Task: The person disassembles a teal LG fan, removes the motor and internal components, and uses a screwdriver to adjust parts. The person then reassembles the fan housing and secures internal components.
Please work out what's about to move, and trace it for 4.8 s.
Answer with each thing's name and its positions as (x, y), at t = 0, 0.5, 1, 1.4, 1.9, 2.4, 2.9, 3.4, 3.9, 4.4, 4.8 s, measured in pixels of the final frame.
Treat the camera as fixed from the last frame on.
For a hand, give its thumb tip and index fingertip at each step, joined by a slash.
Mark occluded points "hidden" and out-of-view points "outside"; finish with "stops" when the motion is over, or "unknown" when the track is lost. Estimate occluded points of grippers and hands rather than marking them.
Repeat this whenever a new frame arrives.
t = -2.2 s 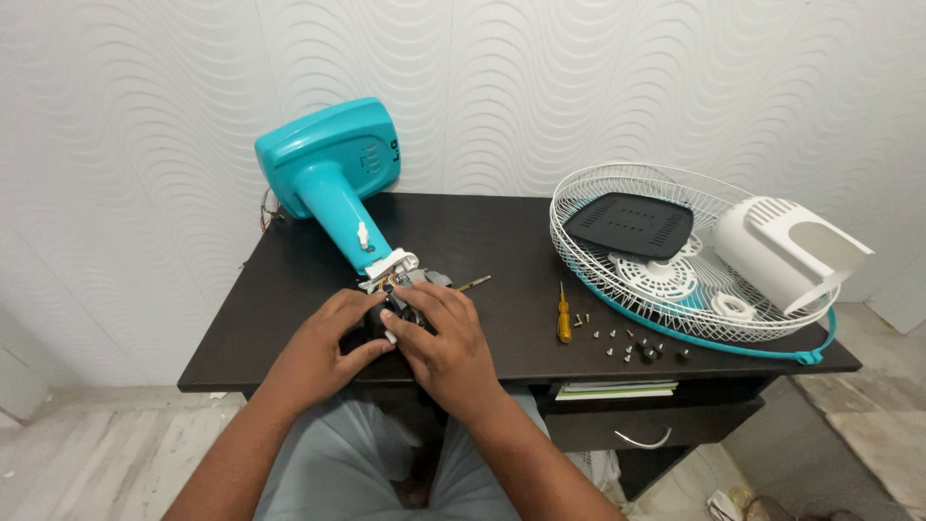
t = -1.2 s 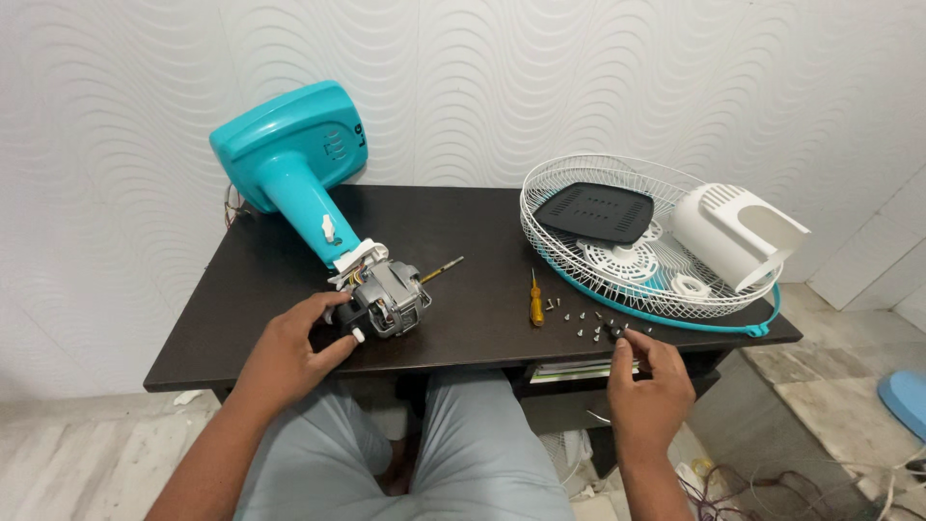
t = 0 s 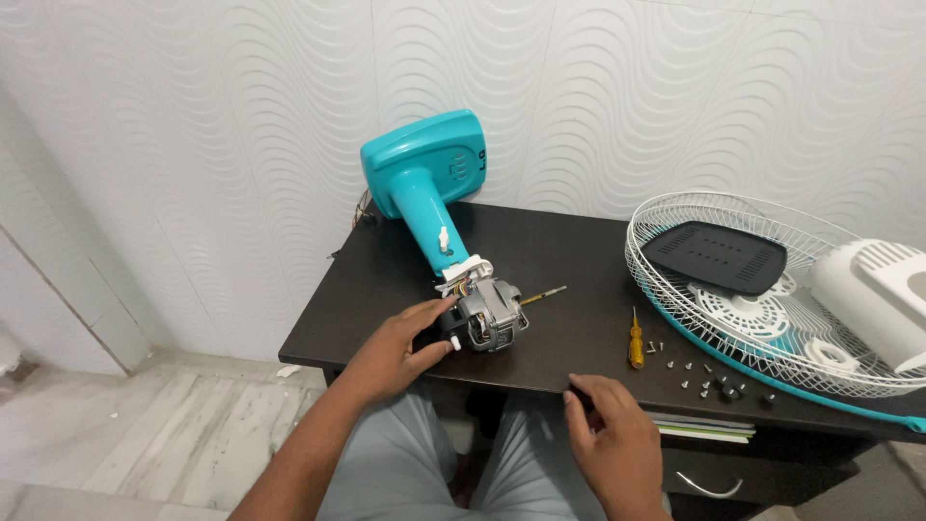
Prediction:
right hand: (568, 400)/(572, 378) (467, 345)/(463, 306) (462, 342)/(455, 307) (463, 341)/(457, 306) (464, 340)/(460, 305) (470, 331)/(470, 296) (475, 338)/(474, 304) (595, 365)/(607, 354) (673, 348)/(625, 322) (634, 383)/(675, 344) (741, 413)/(752, 403)

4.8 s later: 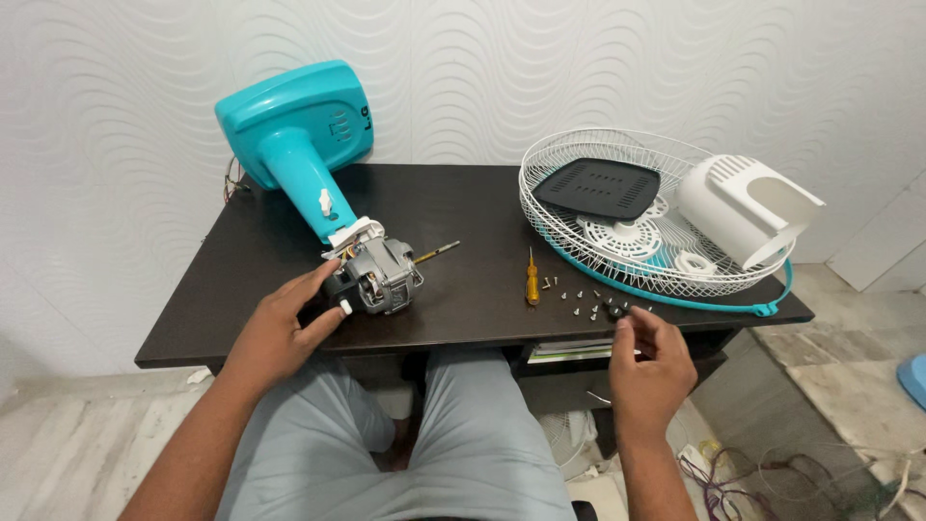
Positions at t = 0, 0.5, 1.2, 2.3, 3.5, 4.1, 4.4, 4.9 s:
teal fan body with motor: (320, 200) (319, 197) (310, 196) (298, 193) stops
right hand: (625, 322)/(634, 311) (597, 318)/(605, 315) (405, 320)/(402, 303) (351, 293)/(352, 280) (347, 297)/(349, 283) stops

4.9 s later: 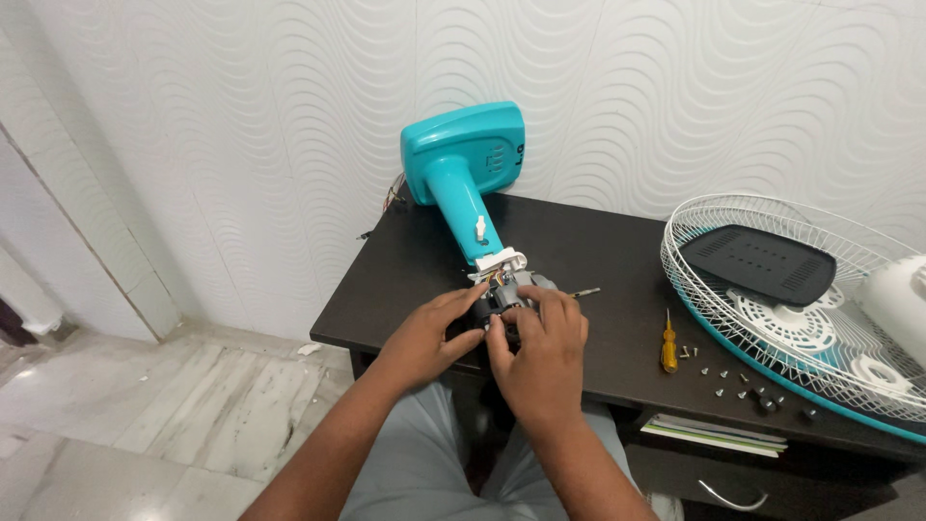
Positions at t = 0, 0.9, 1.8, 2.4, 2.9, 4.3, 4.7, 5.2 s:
right hand: (495, 323)/(507, 319) (498, 324)/(506, 314) (504, 319)/(512, 318) (505, 324)/(513, 315) (504, 320)/(512, 311) (718, 400)/(739, 393) (717, 396)/(738, 390) (728, 413)/(766, 409)

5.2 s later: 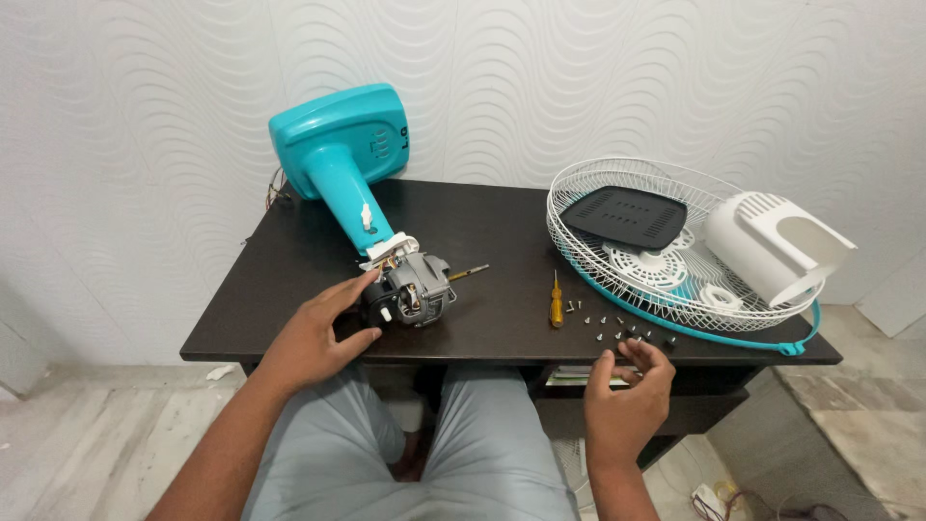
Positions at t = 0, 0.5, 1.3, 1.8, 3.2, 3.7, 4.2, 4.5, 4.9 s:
yellow screwdriver: (556, 302) (556, 302) (556, 302) (556, 302) (556, 302) (556, 302) (556, 302) (556, 302) (503, 304)
right hand: (608, 353)/(637, 344) (596, 367)/(610, 363) (596, 366)/(606, 352) (575, 341)/(586, 330) (599, 336)/(615, 322) (601, 350)/(620, 341) (557, 377)/(564, 372) (522, 381)/(526, 374) (507, 318)/(533, 296)

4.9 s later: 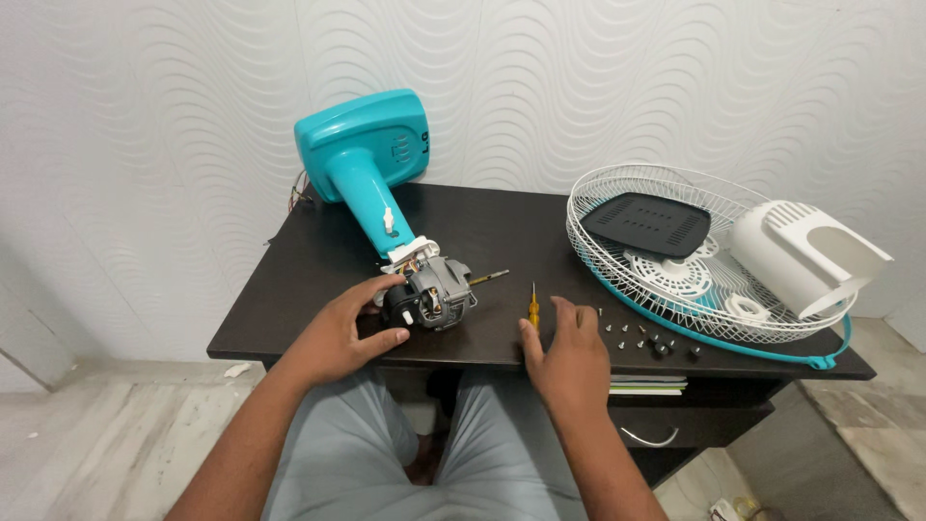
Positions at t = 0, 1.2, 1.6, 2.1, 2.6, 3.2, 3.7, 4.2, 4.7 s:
yellow screwdriver: (532, 311) (448, 336) stops
right hand: (528, 324)/(554, 304) (449, 361)/(456, 328) (456, 363)/(455, 329) (456, 365)/(451, 328) (449, 338)/(453, 329) (449, 348)/(462, 341) (452, 357)/(461, 341) (443, 349)/(446, 349) (442, 348)/(451, 336)

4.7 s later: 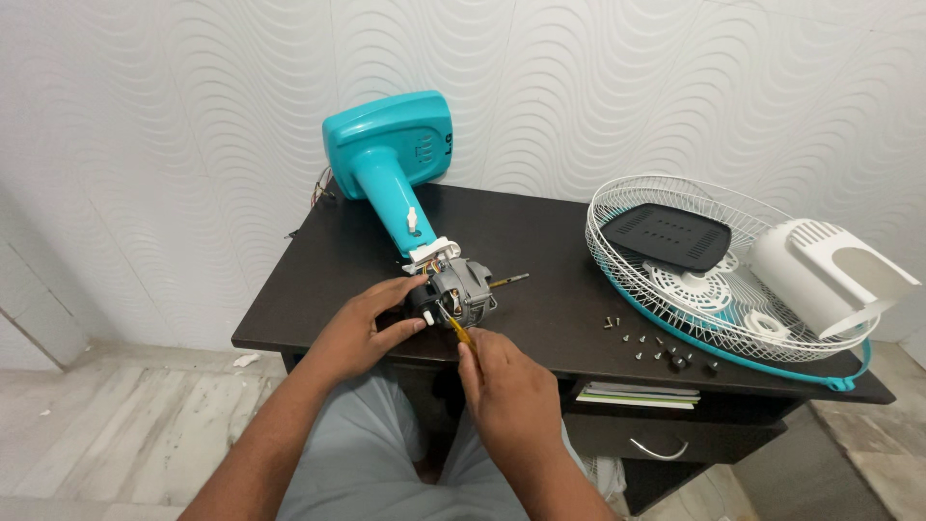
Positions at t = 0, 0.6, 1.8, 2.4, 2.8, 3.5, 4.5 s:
teal fan body with motor: (405, 217) (404, 216) (402, 215) (402, 213) (400, 215) (399, 218) (426, 188)
yellow screwdriver: (462, 334) (461, 334) (456, 328) (466, 335) (537, 321) (506, 268) (507, 300)
left hand: (416, 326)/(424, 277) (416, 325)/(422, 277) (421, 339)/(424, 276) (419, 338)/(427, 272) (417, 336)/(424, 272) (420, 328)/(426, 266) (469, 238)/(481, 214)
right hand: (461, 348)/(470, 337) (457, 348)/(471, 330) (461, 342)/(460, 322) (471, 346)/(470, 336) (523, 356)/(512, 312) (450, 331)/(491, 260) (458, 285)/(492, 288)

